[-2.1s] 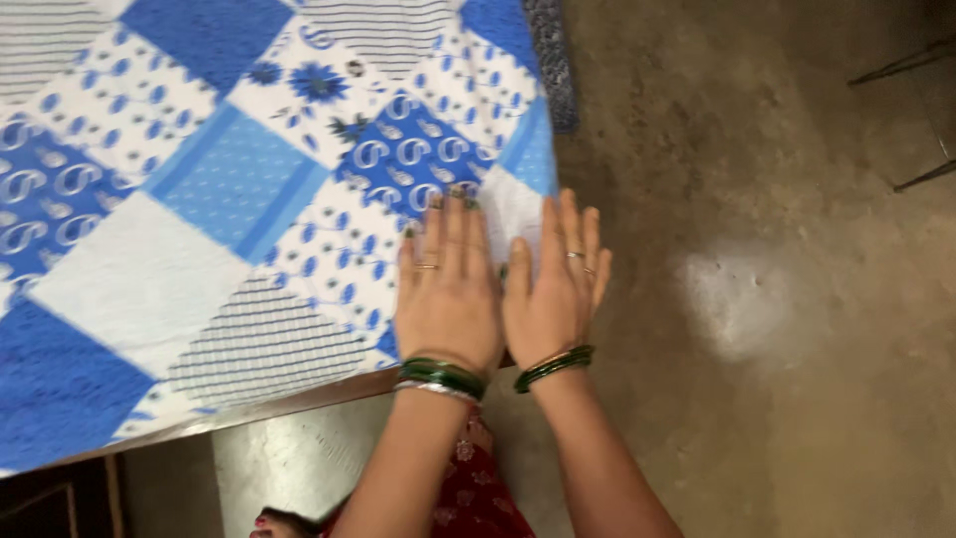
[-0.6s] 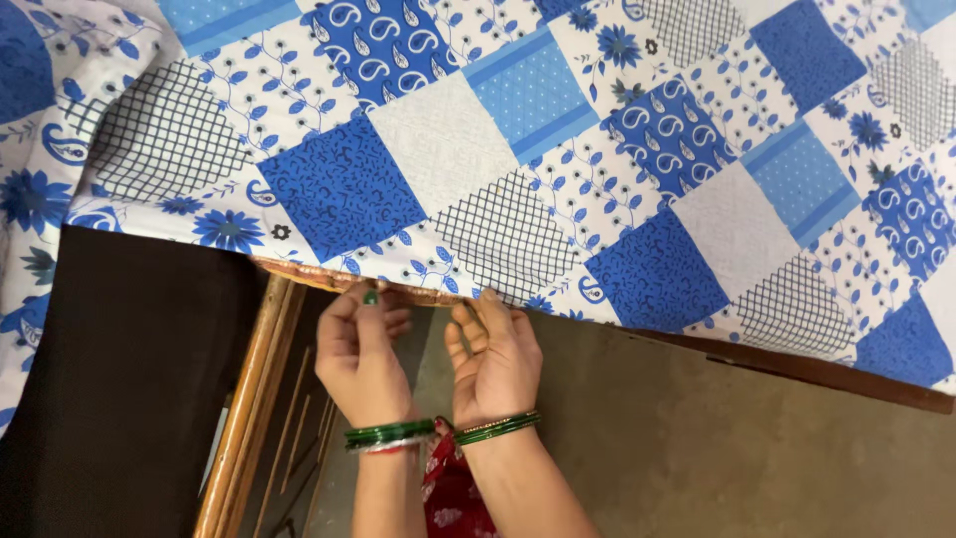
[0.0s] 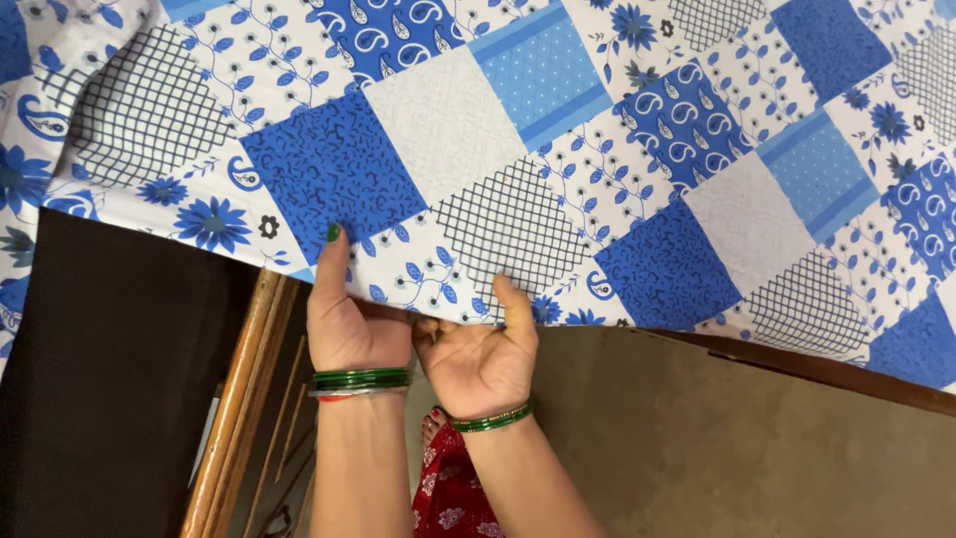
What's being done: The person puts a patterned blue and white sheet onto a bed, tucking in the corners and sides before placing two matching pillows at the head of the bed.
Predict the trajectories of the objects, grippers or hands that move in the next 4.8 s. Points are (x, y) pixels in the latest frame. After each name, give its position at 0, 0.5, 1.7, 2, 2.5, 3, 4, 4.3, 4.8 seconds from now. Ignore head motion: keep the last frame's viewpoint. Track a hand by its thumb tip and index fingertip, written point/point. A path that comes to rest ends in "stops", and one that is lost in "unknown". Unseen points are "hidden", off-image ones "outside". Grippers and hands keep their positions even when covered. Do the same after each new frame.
blue and white patchwork bed sheet: (530, 164) (539, 139) (548, 110) (539, 101) (535, 104) (521, 98) (530, 105) (519, 81) (603, 66)
blue and white patchwork pillow: (27, 112) (27, 112) (27, 112) (27, 112) (27, 112) (27, 112) (27, 112) (27, 112) outside
left hand: (340, 233)/(344, 211) (331, 261)/(318, 247) (189, 170)/(241, 110) (175, 136)/(231, 82) (188, 70)/(235, 41) (188, 135)/(241, 136) (123, 149)/(170, 155) outside/(54, 177) outside/(51, 281)
right hand: (502, 284)/(474, 270) (459, 292)/(474, 277) (428, 217)/(422, 214) (433, 153)/(413, 141) (421, 129)/(403, 115) (418, 140)/(387, 119) (175, 178)/(207, 61) (97, 155)/(121, 35) outside/(51, 71)

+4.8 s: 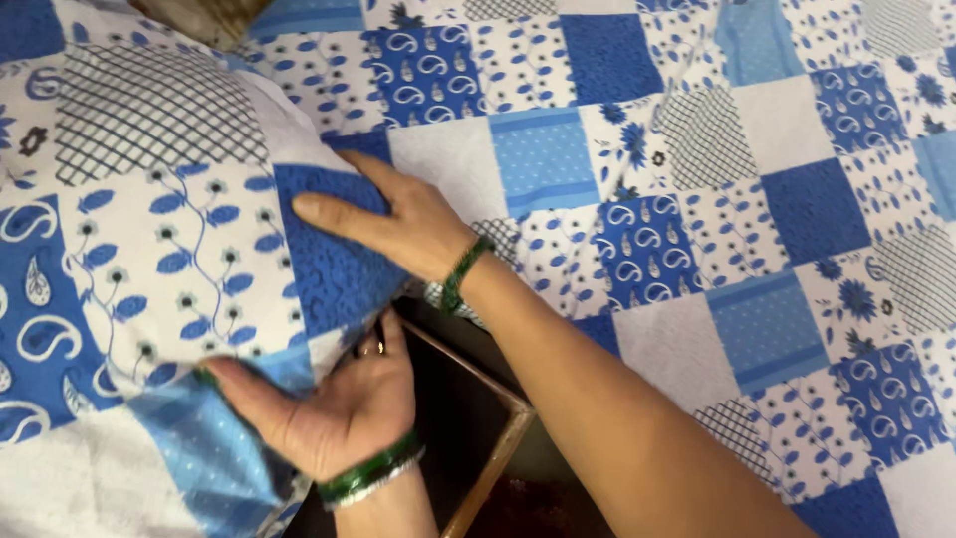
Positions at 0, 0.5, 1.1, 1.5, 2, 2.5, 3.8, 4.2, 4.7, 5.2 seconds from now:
blue and white patchwork bed sheet: (672, 217) (672, 217) (672, 217) (683, 200) (678, 176) (681, 163) (634, 135) (634, 114) (637, 117) (652, 187)
blue and white patchwork pillow: (157, 284) (174, 469) (136, 399) stops
left hand: (208, 371)/(268, 293) outside/(377, 473) (513, 409)/(493, 385) (451, 329)/(460, 306) (360, 209)/(403, 184) (372, 142)/(399, 138) (250, 108)/(259, 139) (287, 50)/(287, 83) (274, 73)/(249, 106) (292, 116)/(258, 113)
right hand: (301, 209)/(328, 152) outside/(327, 478) (562, 388)/(540, 383) (519, 352)/(509, 327) (497, 297)/(489, 283) (484, 235)/(478, 237) (378, 111)/(367, 80) (312, 145)/(296, 79) (296, 122)/(280, 56) (435, 153)/(431, 93)

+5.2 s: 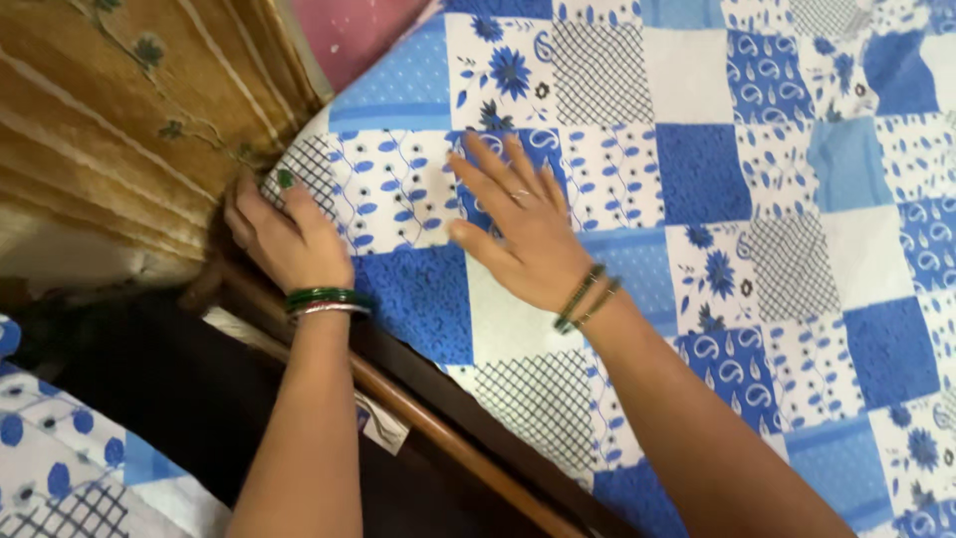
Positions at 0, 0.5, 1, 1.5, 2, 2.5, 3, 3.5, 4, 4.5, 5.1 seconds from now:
blue and white patchwork bed sheet: (657, 247) (644, 279) stops
left hand: (288, 177)/(246, 166) (561, 239)/(499, 181) (622, 320)/(591, 239) outside/(909, 465) outside outside outside outside outside outside outside
right hand: (451, 230)/(449, 163) (571, 320)/(605, 265) (667, 371)/(722, 326) (941, 531)/outside outside outside outside outside outside outside outside

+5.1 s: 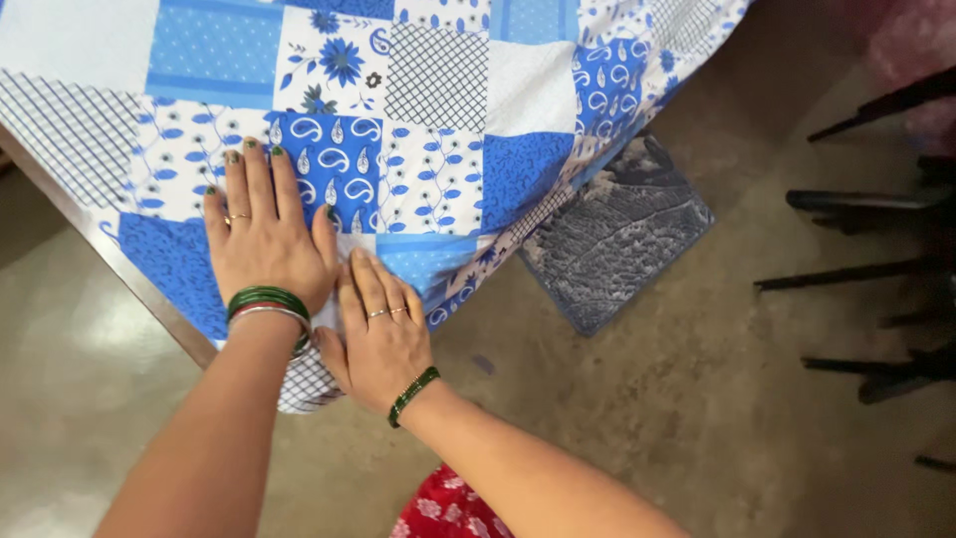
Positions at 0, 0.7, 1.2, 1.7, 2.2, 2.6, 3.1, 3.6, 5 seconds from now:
blue and white patchwork bed sheet: (351, 142) (351, 142) (406, 119) (400, 140) (417, 153) (456, 128) (446, 115) (435, 105) (421, 99)
left hand: (326, 216)/(271, 156) (305, 261)/(227, 222) (377, 317)/(308, 301) (335, 324)/(304, 358) (420, 340)/(430, 302) (418, 284)/(424, 260) (407, 253)/(407, 229) (409, 251)/(410, 230) (321, 201)/(338, 159)
right hand: (324, 334)/(349, 268) (352, 305)/(326, 235) (474, 289)/(475, 283) (518, 210)/(472, 214) (526, 280)/(505, 266) (505, 253)/(502, 242) (499, 173)/(478, 165) (530, 133)/(503, 128) (489, 183)/(467, 162)

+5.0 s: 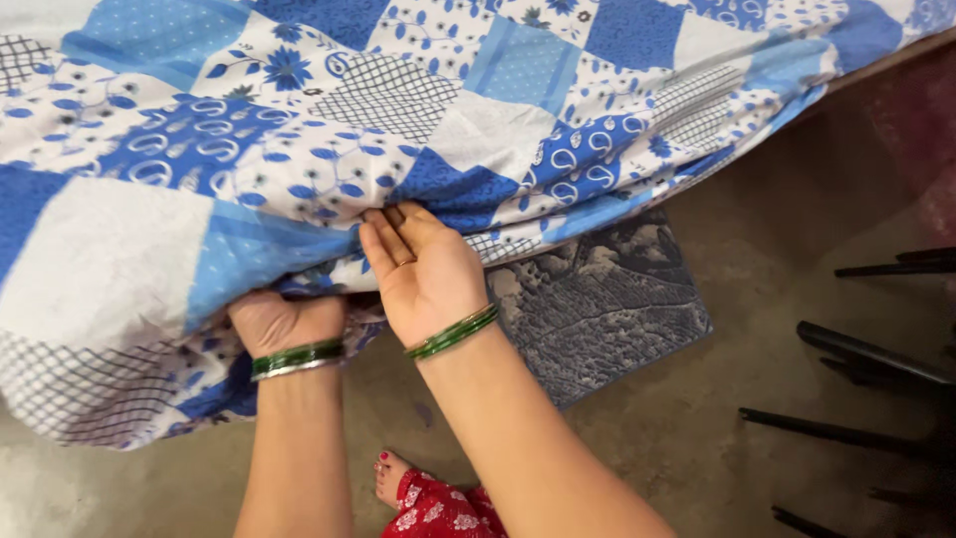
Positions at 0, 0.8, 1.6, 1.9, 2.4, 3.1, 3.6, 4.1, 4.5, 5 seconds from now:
blue and white patchwork bed sheet: (373, 149) (357, 175) (332, 204) (351, 189) (363, 185) (322, 191) (435, 160) stops
left hand: (239, 230)/(262, 193) (193, 312)/(217, 257) (71, 464)/(104, 385) (15, 459)/(55, 431) outside/(36, 458) outside/(146, 402) (110, 498)/(91, 534) (16, 528)/outside (42, 523)/(2, 478) (219, 384)/(132, 339)
right hand: (410, 216)/(391, 197) (401, 212)/(388, 191) (460, 296)/(391, 290) (336, 396)/(318, 416) (214, 440)/(179, 406) (194, 444)/(175, 392) (146, 524)/(69, 470) outside/(35, 506) outside/(65, 501) (275, 407)/(243, 334)

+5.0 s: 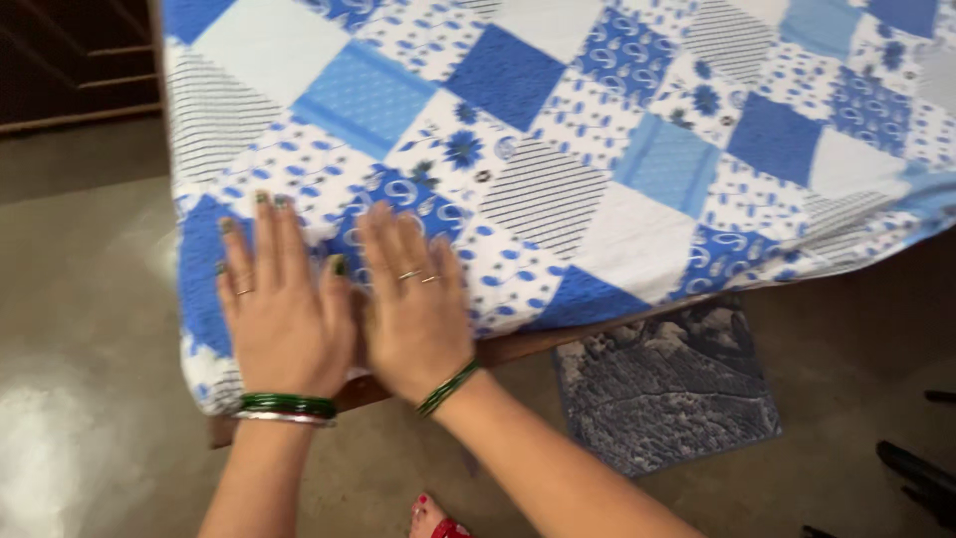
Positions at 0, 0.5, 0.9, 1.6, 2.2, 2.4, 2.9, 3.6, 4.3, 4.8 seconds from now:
blue and white patchwork bed sheet: (523, 164) (523, 164) (560, 98) (566, 110) (565, 103) (560, 109) (574, 115) (585, 96) (578, 110) (570, 113)
left hand: (327, 262)/(271, 201) (676, 221)/(648, 166) (695, 233)/(662, 214) (708, 174)/(699, 179) (684, 166)/(682, 168) (670, 152)/(668, 155) (652, 112)/(651, 104) (641, 136)/(637, 136) (647, 136)/(643, 105) (634, 127)/(629, 104)
right hand: (363, 298)/(359, 226) (652, 222)/(673, 183) (766, 204)/(748, 213) (786, 172)/(761, 166) (793, 162)/(757, 147) (766, 163)/(742, 146) (726, 156)/(701, 125) (709, 136)/(691, 125) (746, 139)/(712, 134) (743, 149)/(733, 137)

